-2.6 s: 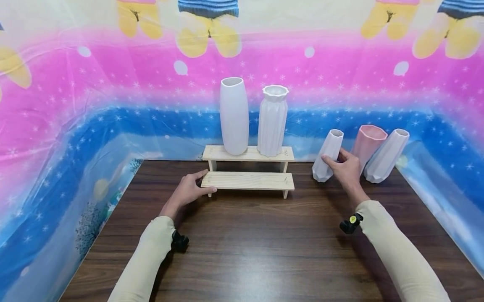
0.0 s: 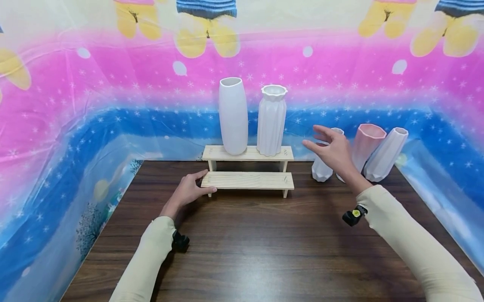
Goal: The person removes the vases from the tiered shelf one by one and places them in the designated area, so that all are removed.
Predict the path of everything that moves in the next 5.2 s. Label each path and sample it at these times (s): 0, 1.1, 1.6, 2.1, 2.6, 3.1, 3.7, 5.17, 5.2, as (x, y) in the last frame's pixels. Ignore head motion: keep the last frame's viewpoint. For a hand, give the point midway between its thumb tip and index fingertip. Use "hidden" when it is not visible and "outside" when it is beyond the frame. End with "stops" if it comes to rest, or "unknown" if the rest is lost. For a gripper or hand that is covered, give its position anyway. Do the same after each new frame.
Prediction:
white ribbed vase with scalloped rim: (272, 121) (272, 121) (272, 121) (272, 121) (272, 121) (274, 121) (282, 122) (319, 141) (320, 142)
right hand: (300, 134) (275, 125) (269, 124) (266, 125) (266, 125) (269, 125) (276, 126) (309, 145) (310, 146)

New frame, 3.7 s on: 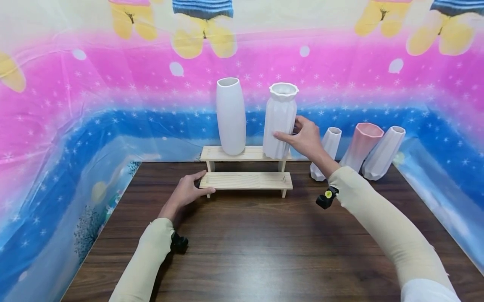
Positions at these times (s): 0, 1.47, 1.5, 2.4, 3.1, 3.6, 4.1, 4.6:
white ribbed vase with scalloped rim: (280, 122) (317, 140) (318, 141) (348, 157) (368, 167) (378, 168) (385, 170) (386, 171)
right hand: (274, 126) (307, 144) (308, 145) (337, 162) (355, 171) (364, 172) (371, 173) (373, 174)

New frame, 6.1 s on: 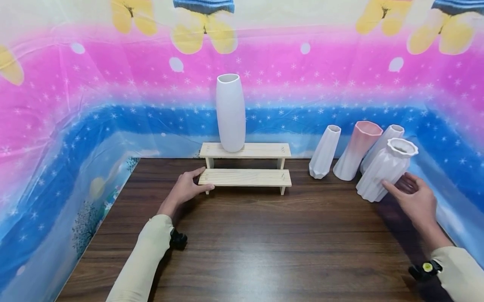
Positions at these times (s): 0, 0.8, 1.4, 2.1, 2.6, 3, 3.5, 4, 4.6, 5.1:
right hand: (381, 176) (377, 175) (351, 162) (320, 153) (295, 141) (281, 133) (264, 127) (248, 120) (236, 115) (228, 115)

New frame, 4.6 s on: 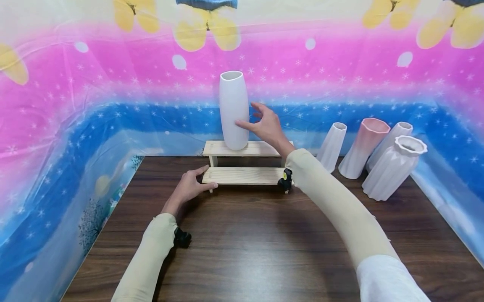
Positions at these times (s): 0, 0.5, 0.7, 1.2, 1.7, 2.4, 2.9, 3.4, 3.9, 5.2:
tall smooth white vase: (234, 111) (234, 111) (235, 112) (235, 111) (237, 111) (252, 109) (264, 111) (276, 116) (289, 119) (330, 139)
right hand: (239, 113) (231, 113) (230, 114) (231, 113) (232, 113) (246, 113) (257, 115) (268, 119) (282, 123) (319, 142)

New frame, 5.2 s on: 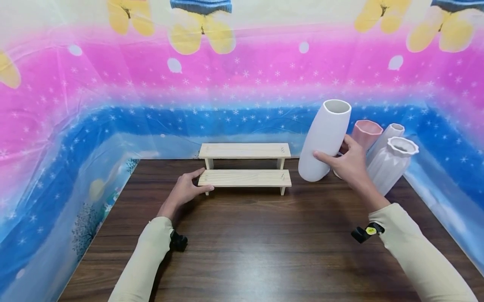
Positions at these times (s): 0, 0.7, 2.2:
tall smooth white vase: (324, 141) (340, 152) (351, 164)
right hand: (313, 144) (327, 154) (340, 165)

